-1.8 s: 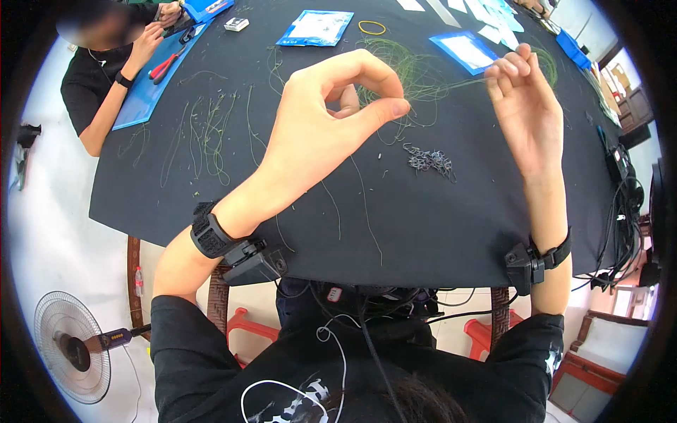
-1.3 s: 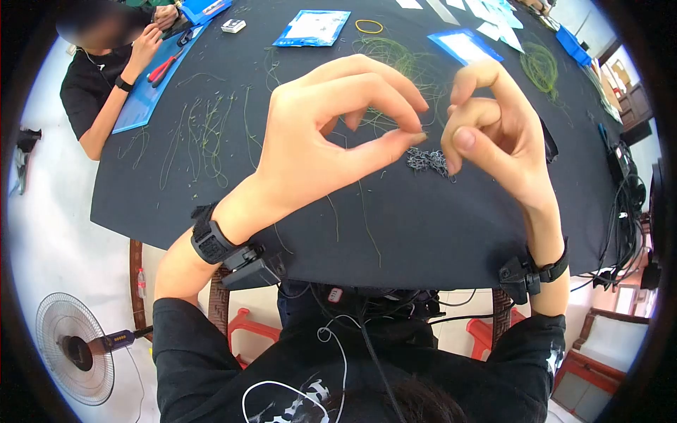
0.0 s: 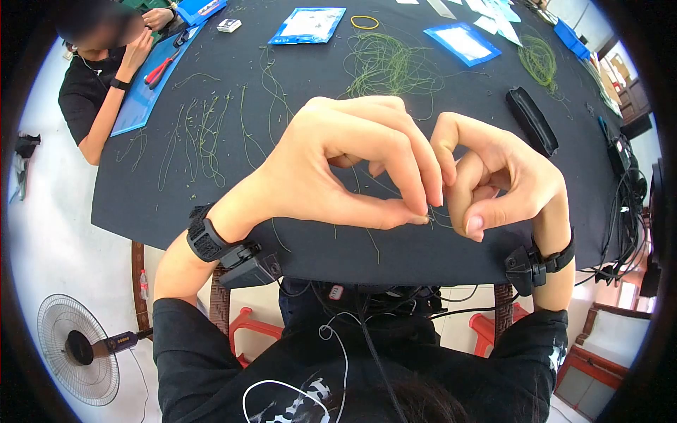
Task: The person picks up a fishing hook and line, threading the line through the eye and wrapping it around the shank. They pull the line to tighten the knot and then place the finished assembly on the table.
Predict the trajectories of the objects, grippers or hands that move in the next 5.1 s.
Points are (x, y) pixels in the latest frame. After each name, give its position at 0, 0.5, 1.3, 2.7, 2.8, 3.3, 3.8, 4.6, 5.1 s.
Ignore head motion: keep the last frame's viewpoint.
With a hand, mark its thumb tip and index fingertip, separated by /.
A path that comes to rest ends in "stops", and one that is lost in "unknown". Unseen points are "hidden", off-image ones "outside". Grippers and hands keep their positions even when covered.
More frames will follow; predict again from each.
small metal fishing hook: (431, 217) (431, 211) (404, 110) (409, 126) (409, 125) (413, 133) (419, 130) (414, 127) (414, 119)
strand of green fishing line: (443, 224) (441, 216) (408, 130) (413, 129) (413, 127) (415, 135) (422, 127) (416, 126) (419, 117)
left hand: (404, 219)/(411, 209) (407, 211)/(410, 205) (382, 122)/(377, 115) (389, 139)/(387, 129) (388, 140)/(387, 130) (389, 144)/(388, 134) (392, 141)/(403, 114) (385, 130)/(396, 117) (383, 122)/(396, 111)
right hand: (466, 227)/(445, 176) (465, 224)/(443, 174) (416, 160)/(423, 156) (420, 136)/(417, 123) (420, 133)/(422, 119) (423, 138)/(424, 127) (421, 132)/(422, 128) (419, 133)/(424, 129) (431, 115)/(433, 115)

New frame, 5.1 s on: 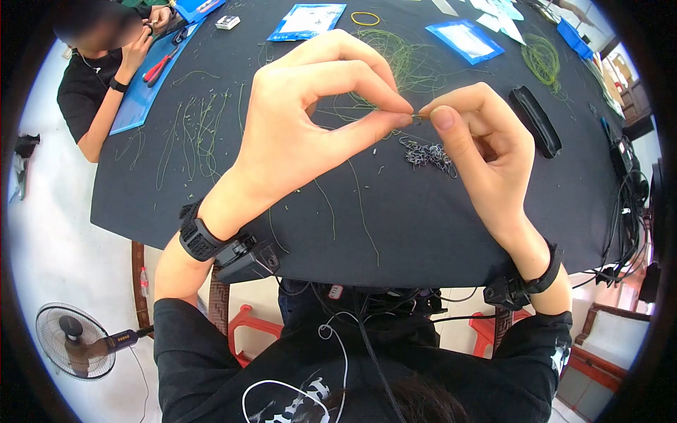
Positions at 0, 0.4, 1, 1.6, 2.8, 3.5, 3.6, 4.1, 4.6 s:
small metal fishing hook: (416, 117) (419, 125) (422, 129) (412, 114) (407, 116) (422, 145) (423, 145) (410, 112) (435, 165)
strand of green fishing line: (421, 115) (437, 97) (430, 116) (405, 131) (403, 134) (423, 124) (426, 128) (402, 133) (436, 151)
left hand: (383, 120)/(396, 109) (384, 120)/(399, 111) (385, 123)/(400, 121) (384, 112)/(388, 108) (384, 112)/(388, 109) (394, 140)/(396, 135) (401, 142)/(402, 133) (385, 107)/(388, 99) (410, 161)/(411, 151)
right hand: (433, 114)/(435, 113) (468, 101)/(460, 106) (450, 116)/(448, 119) (402, 154)/(413, 150) (406, 161)/(406, 154) (427, 111)/(428, 108) (417, 119)/(418, 116) (400, 163)/(404, 156) (422, 128)/(425, 123)

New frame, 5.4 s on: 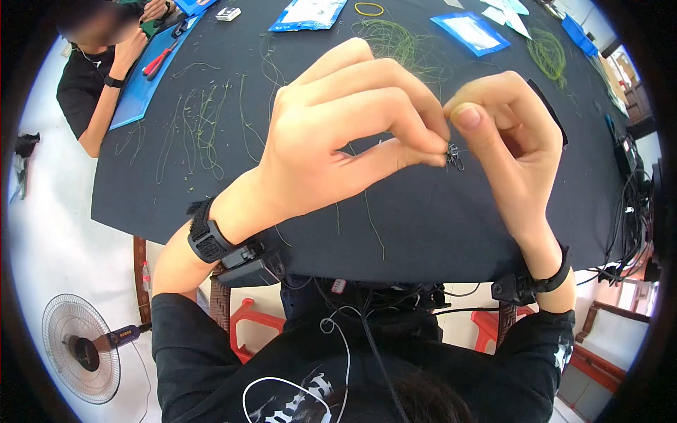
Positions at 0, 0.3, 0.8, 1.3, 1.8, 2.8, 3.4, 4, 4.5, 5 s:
small metal fishing hook: (450, 157) (442, 148) (433, 120) (434, 119) (434, 117) (436, 117) (443, 127) (444, 124) (434, 119) (440, 113)
strand of green fishing line: (449, 129) (444, 137) (430, 129) (450, 142) (438, 126) (441, 121) (415, 127) (449, 121) (414, 116) (442, 118)
left hand: (422, 155)/(430, 140) (421, 143)/(421, 130) (403, 114)/(412, 110) (420, 147)/(427, 132) (404, 112)/(404, 99) (404, 110)/(404, 102) (415, 119)/(405, 103) (404, 114)/(411, 109) (409, 103)/(399, 94) (404, 111)/(402, 100)
right hand: (457, 111)/(457, 110) (417, 130)/(419, 134) (437, 147)/(434, 146) (420, 130)/(419, 136) (448, 144)/(440, 150) (448, 112)/(441, 144) (427, 120)/(409, 142) (472, 91)/(457, 110) (421, 119)/(405, 127) (446, 132)/(441, 138)

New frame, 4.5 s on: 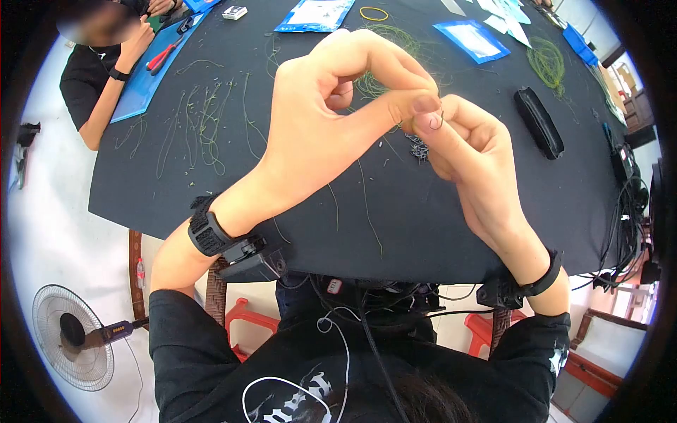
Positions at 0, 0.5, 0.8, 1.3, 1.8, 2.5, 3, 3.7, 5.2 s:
small metal fishing hook: (436, 122) (442, 115) (449, 130) (450, 141) (440, 141) (445, 162) (453, 164) (462, 172) hidden
strand of green fishing line: (417, 117) (444, 120) (454, 117) (450, 129) (444, 130) (453, 171) (463, 172) (467, 173) (400, 122)
left hand: (413, 105)/(404, 97) (407, 112)/(407, 102) (412, 128)/(415, 118) (419, 138)/(415, 120) (413, 133)/(403, 118) (439, 173)/(408, 137) (433, 181)/(406, 138) (423, 174)/(435, 157) (408, 73)/(408, 75)
right hand: (424, 120)/(408, 128) (447, 133)/(442, 139) (470, 105)/(467, 105) (447, 99)/(437, 109) (415, 131)/(412, 136) (436, 136)/(431, 133) (503, 181)/(487, 168) (497, 171)/(477, 154) (409, 125)/(416, 141)

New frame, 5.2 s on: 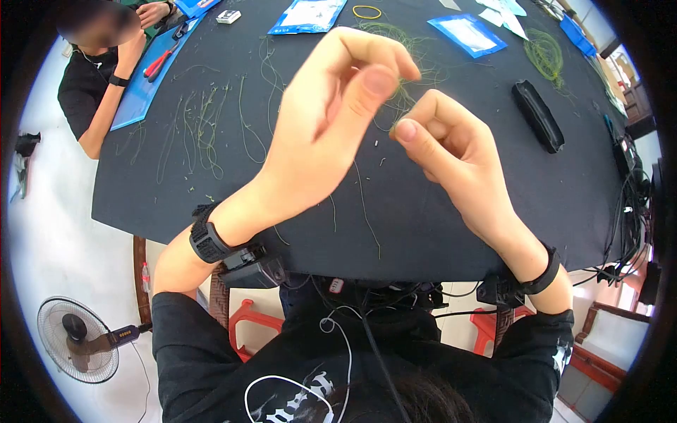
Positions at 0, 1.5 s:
strand of green fishing line: (392, 123) (408, 111)
left hand: (393, 74)/(396, 75) (398, 95)/(393, 83)
right hand: (401, 125)/(409, 141) (408, 124)/(401, 106)

